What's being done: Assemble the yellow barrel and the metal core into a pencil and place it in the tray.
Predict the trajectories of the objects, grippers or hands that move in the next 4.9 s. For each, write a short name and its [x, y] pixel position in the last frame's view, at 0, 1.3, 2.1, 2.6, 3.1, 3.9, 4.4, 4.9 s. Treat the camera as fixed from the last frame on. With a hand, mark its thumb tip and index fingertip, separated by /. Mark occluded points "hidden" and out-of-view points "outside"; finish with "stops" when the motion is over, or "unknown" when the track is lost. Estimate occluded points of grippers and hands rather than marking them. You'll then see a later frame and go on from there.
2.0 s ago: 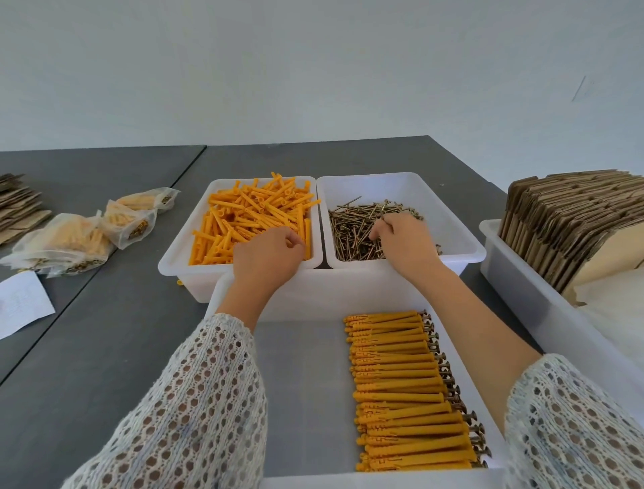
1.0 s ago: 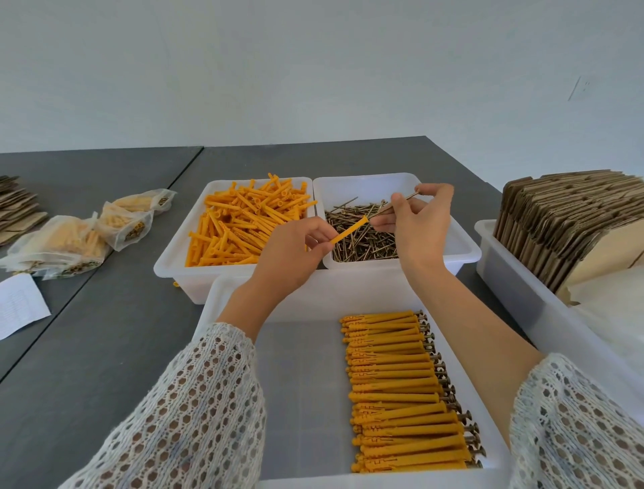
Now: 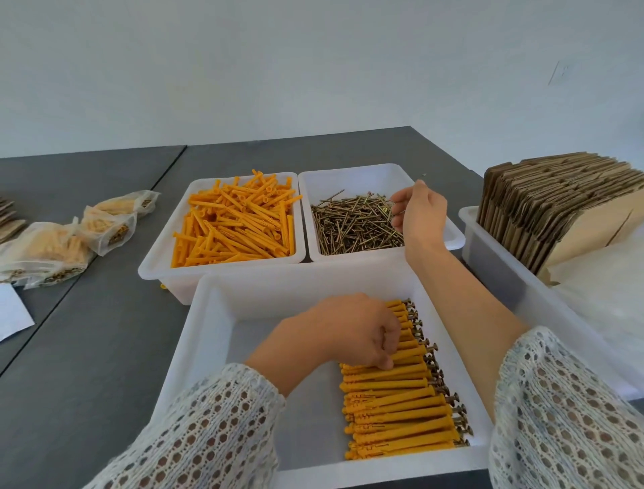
yellow plastic barrel: hidden hidden [292, 225] [310, 229] hidden hidden hidden hidden
left hand: [394, 363]/[389, 353] [265, 244]/[272, 260] [284, 225]/[287, 222] [305, 230]/[308, 228] [390, 329]/[389, 322] [272, 242]/[278, 243] [264, 227]/[265, 226] [281, 211]/[281, 207]
right hand: [422, 187]/[392, 201] [365, 215]/[361, 234] [339, 221]/[329, 221] [325, 217]/[317, 204] [400, 197]/[390, 193] [353, 242]/[357, 256] [361, 233]/[358, 243] [362, 200]/[356, 203]

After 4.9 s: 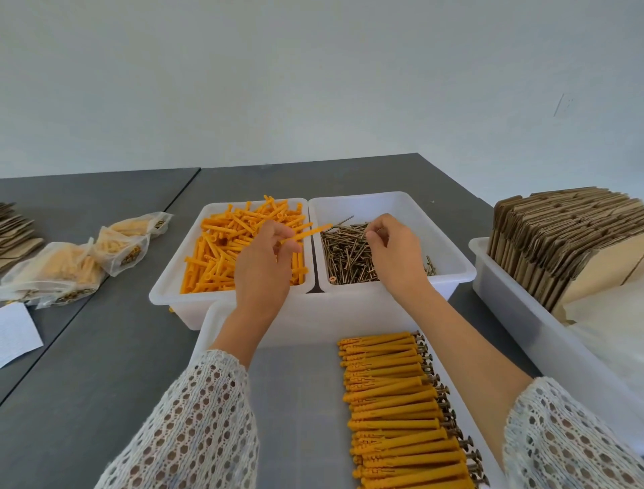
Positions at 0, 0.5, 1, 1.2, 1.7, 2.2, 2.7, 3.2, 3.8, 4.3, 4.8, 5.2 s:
yellow plastic barrel: [306, 234] [306, 245] [317, 236] [324, 244] [390, 324] hidden hidden hidden hidden hidden hidden hidden
metal nail-like core: hidden [360, 220] [351, 226] [342, 235] [404, 322] hidden hidden hidden hidden hidden hidden hidden
yellow plastic barrel: hidden hidden hidden hidden hidden hidden hidden [324, 242] [340, 253] [344, 289] [329, 290] [332, 289]
metal nail-like core: hidden hidden hidden hidden hidden hidden hidden [374, 232] [382, 209] [368, 215] [356, 223] [360, 224]
left hand: [292, 239]/[292, 236] [293, 213]/[305, 220] [307, 231]/[305, 245] [317, 239]/[313, 247] [393, 324]/[390, 326] [386, 288]/[391, 294] [290, 270]/[303, 276] [302, 251]/[309, 246] [332, 235]/[334, 240] [356, 248]/[353, 276] [347, 247]/[338, 275] [346, 244]/[338, 274]
right hand: [372, 230]/[366, 233] [374, 218]/[366, 217] [364, 226]/[355, 225] [352, 233]/[344, 233] [429, 223]/[423, 218] [367, 255]/[364, 266] [359, 272]/[365, 286] [374, 235]/[368, 237] [398, 201]/[381, 206] [380, 200]/[368, 217] [359, 217]/[355, 231] [364, 214]/[358, 228]

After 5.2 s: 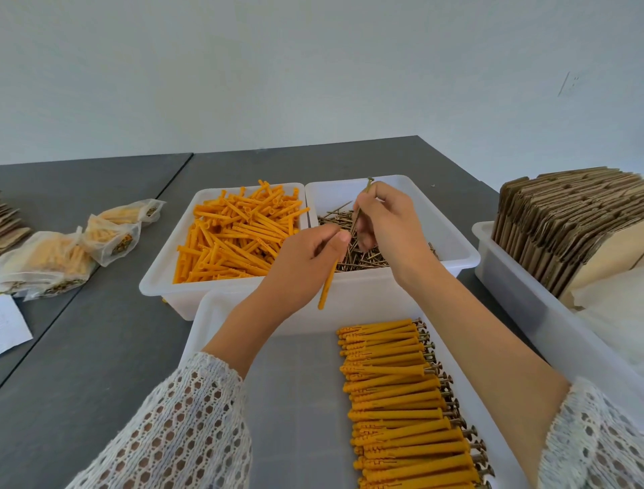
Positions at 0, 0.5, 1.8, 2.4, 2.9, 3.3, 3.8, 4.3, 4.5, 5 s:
left hand: [345, 230]/[337, 262] [347, 228]/[346, 259] [416, 382]/[402, 369] [426, 345]/[408, 339] [355, 394]/[342, 411] [358, 392]/[344, 403] [379, 339]/[386, 344] [399, 362]/[404, 356] [396, 364]/[397, 358] [395, 366]/[390, 359]
right hand: [363, 197]/[358, 213] [350, 199]/[348, 234] [413, 209]/[389, 225] [407, 212]/[386, 228] [404, 210]/[382, 230] [401, 209]/[380, 231] [398, 212]/[379, 235] stops

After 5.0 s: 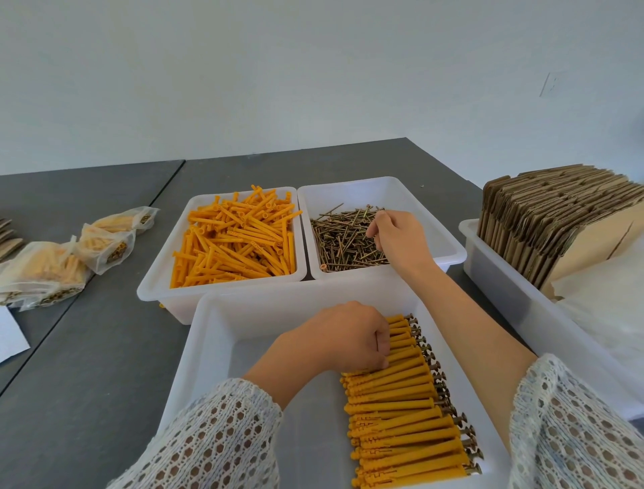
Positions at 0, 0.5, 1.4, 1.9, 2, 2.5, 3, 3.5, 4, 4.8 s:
left hand: [389, 359]/[384, 353] [391, 362]/[395, 355] [388, 364]/[412, 348] [396, 352]/[412, 348] [397, 350]/[411, 349] [405, 374]/[398, 362] [350, 383]/[333, 394] [342, 405]/[337, 419] [340, 362]/[338, 376] [413, 356]/[400, 355]
right hand: [384, 215]/[368, 237] [384, 216]/[367, 236] [381, 216]/[366, 239] [380, 217]/[365, 240] [380, 218]/[366, 241] [379, 219]/[366, 241] [379, 220]/[365, 242] [377, 221]/[366, 242] stops

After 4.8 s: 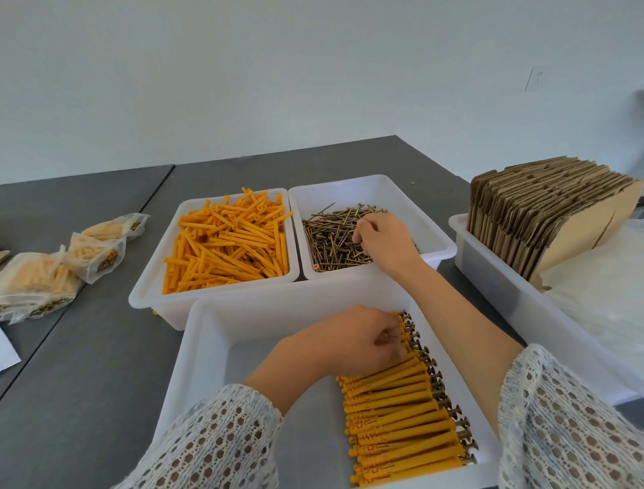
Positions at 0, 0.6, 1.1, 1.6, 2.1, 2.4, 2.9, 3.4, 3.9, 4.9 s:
yellow plastic barrel: hidden hidden hidden hidden hidden [263, 238] [277, 239] [290, 246] [282, 233] [316, 243]
metal nail-like core: hidden hidden hidden hidden hidden hidden [346, 220] [328, 227] [362, 212] [361, 219]
left hand: [407, 351]/[394, 351] [417, 371]/[393, 360] [280, 262]/[277, 257] [273, 263]/[281, 263] [253, 253]/[261, 257] [257, 245]/[262, 232] [272, 243]/[276, 238] [292, 242]/[294, 241] [289, 228]/[288, 228] [315, 246]/[297, 268]
right hand: [364, 223]/[355, 244] [363, 225]/[355, 246] [341, 248]/[350, 259] [345, 253]/[355, 268] [358, 247]/[358, 253] [377, 236]/[367, 219] [357, 221]/[348, 216] [346, 226]/[336, 219] [359, 217]/[352, 220] [375, 208]/[362, 215]

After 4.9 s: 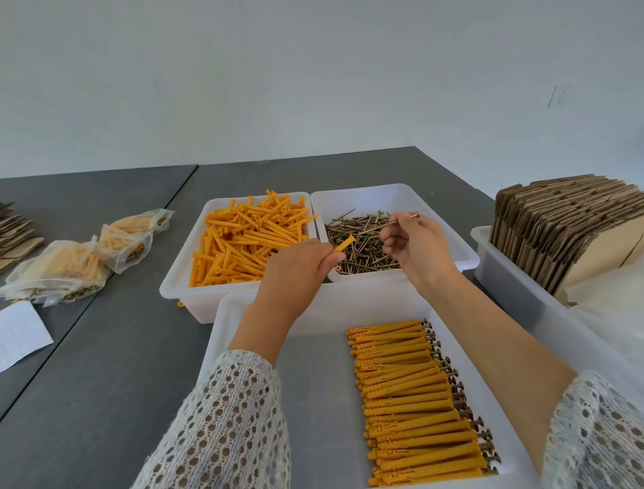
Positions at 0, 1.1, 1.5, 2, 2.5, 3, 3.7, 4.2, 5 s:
left hand: [341, 249]/[321, 270] [411, 337]/[387, 336] [429, 350]/[415, 346] [414, 273]/[420, 282] [312, 250]/[335, 259] [338, 261]/[343, 268] [249, 248]/[264, 241] [284, 263]/[294, 262] [324, 239]/[310, 256]
right hand: [401, 215]/[388, 222] [432, 213]/[404, 223] [426, 216]/[401, 225] [418, 223]/[397, 229] [416, 224]/[395, 234] [378, 250]/[376, 260] [336, 271]/[343, 280] [382, 219]/[370, 236] [394, 216]/[374, 224]

